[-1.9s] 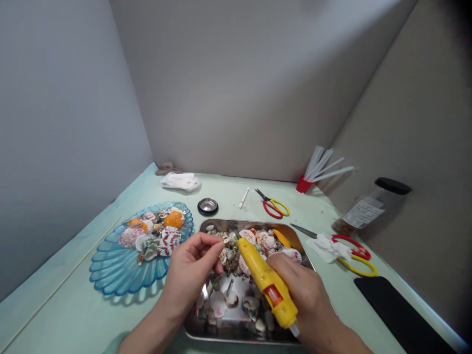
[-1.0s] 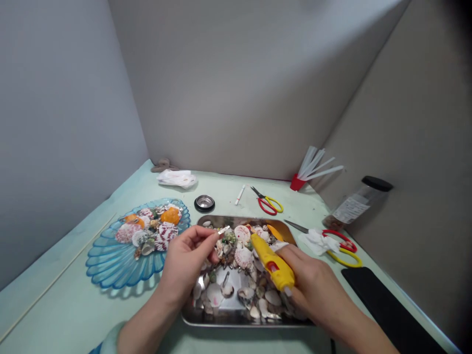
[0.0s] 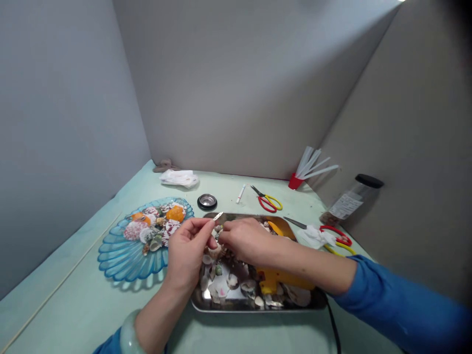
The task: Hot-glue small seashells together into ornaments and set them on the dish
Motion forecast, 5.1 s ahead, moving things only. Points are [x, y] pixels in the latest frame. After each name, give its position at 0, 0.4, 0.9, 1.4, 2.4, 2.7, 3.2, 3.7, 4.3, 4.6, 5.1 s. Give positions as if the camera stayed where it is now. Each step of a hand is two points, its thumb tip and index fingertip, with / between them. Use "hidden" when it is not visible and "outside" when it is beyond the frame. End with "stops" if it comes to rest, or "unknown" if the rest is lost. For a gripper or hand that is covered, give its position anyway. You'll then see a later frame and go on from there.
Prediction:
white shell piece forming an ornament: [218, 216] [208, 207] [222, 218] [231, 229] [235, 235] [235, 233] [235, 227] [220, 214] [221, 216] [227, 220] [232, 228]
small brown speckled shell: hidden hidden [246, 216] [243, 225] [238, 232] [239, 232] [238, 226] [221, 213] [223, 214] [228, 218] hidden
small brown speckled shell: hidden hidden hidden hidden hidden hidden hidden hidden hidden [243, 234] [234, 240]
left hand: [215, 220]/[213, 223] [205, 213]/[203, 215] [220, 223]/[217, 225] [230, 232]/[228, 235] [233, 238]/[232, 242] [233, 234]/[230, 237] [231, 231]/[230, 232] [215, 219]/[214, 220] [216, 219]/[214, 221] [224, 224]/[219, 227] [230, 231]/[226, 233]
right hand: [229, 244]/[227, 246] [209, 251]/[209, 246] [250, 220]/[245, 219] [251, 231]/[242, 227] [246, 235]/[238, 232] [248, 234]/[241, 221] [247, 232]/[245, 239] [242, 244]/[241, 249] [235, 245]/[234, 249] [249, 229]/[244, 232] [241, 243]/[238, 239]

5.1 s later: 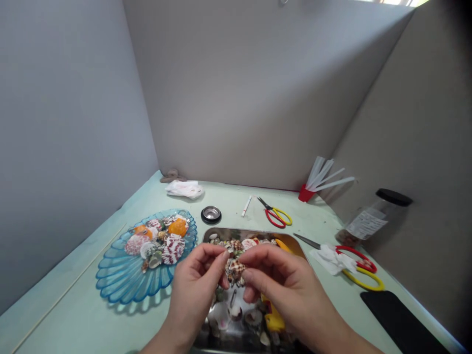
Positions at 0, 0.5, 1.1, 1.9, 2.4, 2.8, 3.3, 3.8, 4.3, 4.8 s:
white shell piece forming an ornament: [234, 250] [237, 252] [237, 255] [237, 257] [237, 257] [236, 260] [238, 261] stops
left hand: [232, 253]/[228, 255] [232, 258]/[231, 258] [239, 263]/[238, 265] [237, 263]/[237, 264] [236, 265]/[236, 267] [232, 259]/[224, 255] [231, 263]/[228, 255] [231, 260]/[229, 254] [242, 263]/[236, 254] [241, 265]/[238, 255]
right hand: [243, 271]/[239, 266] [253, 270]/[241, 261] [251, 267]/[241, 258] [253, 268]/[240, 260] [252, 268]/[239, 260] [249, 270]/[238, 266] [246, 275]/[244, 252] [245, 269]/[240, 250] [250, 266]/[246, 251] [249, 266]/[247, 252]

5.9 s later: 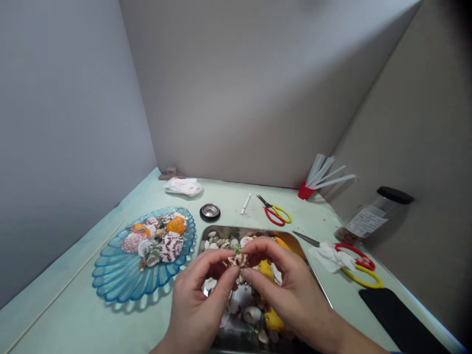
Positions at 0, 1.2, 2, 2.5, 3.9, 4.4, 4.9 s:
white shell piece forming an ornament: [238, 261] [239, 263] [239, 261] [247, 265] [236, 256] [239, 257] [247, 253]
left hand: [234, 269]/[235, 258] [237, 270]/[239, 260] [233, 267]/[237, 254] [235, 278]/[249, 262] [239, 266]/[233, 247] [237, 258]/[243, 254] [234, 256]/[240, 254]
right hand: [245, 267]/[243, 255] [249, 267]/[245, 259] [253, 270]/[246, 260] [260, 266]/[256, 274] [245, 261]/[247, 269] [254, 265]/[245, 262] [254, 254]/[255, 261]

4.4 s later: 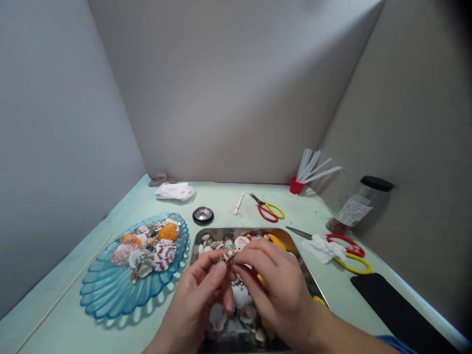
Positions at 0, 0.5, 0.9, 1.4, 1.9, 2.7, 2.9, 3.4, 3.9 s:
left hand: [227, 261]/[233, 256] [223, 260]/[230, 256] [236, 274]/[228, 253] [234, 269]/[229, 253] [227, 262]/[227, 253] [232, 269]/[227, 250] [232, 268]/[228, 247] [228, 270]/[227, 252] [227, 266]/[228, 255]
right hand: [243, 266]/[235, 265] [243, 255]/[245, 262] [236, 259]/[240, 264] [243, 259]/[242, 267] [243, 263]/[237, 264] [236, 260]/[241, 270] [237, 260]/[241, 268] [241, 263]/[242, 274] [240, 266]/[240, 276]

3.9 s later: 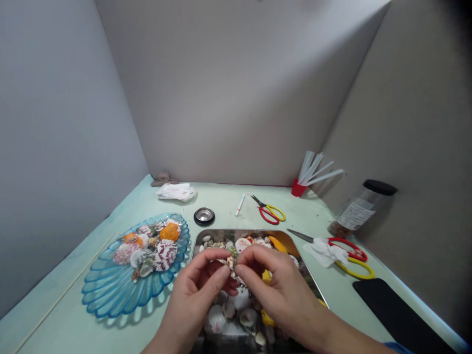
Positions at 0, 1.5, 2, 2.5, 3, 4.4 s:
white shell piece forming an ornament: [231, 263] [237, 266] [249, 254] [237, 268] [210, 266] hidden
left hand: [228, 268]/[229, 256] [236, 268]/[238, 256] [232, 261]/[231, 248] [245, 281]/[239, 256] [210, 273]/[206, 259] [198, 301]/[215, 290]
right hand: [241, 267]/[240, 278] [245, 264]/[247, 275] [254, 255]/[254, 260] [244, 266]/[249, 273] [243, 257]/[248, 267] [258, 264]/[263, 277]

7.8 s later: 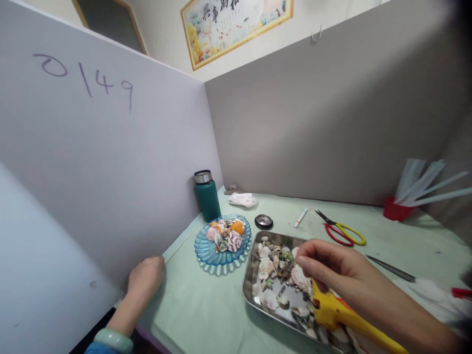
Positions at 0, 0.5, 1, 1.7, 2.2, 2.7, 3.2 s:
yellow hot glue gun: [336, 311] [336, 311] [336, 311] [336, 311] [336, 311] [336, 311] [328, 298]
small flat pale shell: hidden hidden hidden hidden [295, 262] [290, 263] [282, 257]
left hand: [166, 263]/[163, 262] [221, 266]/[222, 265] [234, 269]/[235, 265] [279, 261]/[284, 264] [293, 261]/[290, 260] [290, 264]/[290, 269] [285, 255]/[288, 252]
right hand: [295, 257]/[301, 271] [319, 246]/[323, 257] [322, 253]/[327, 262] [354, 320]/[347, 310] [305, 265]/[305, 267] [307, 268]/[308, 266] [360, 322]/[341, 302]

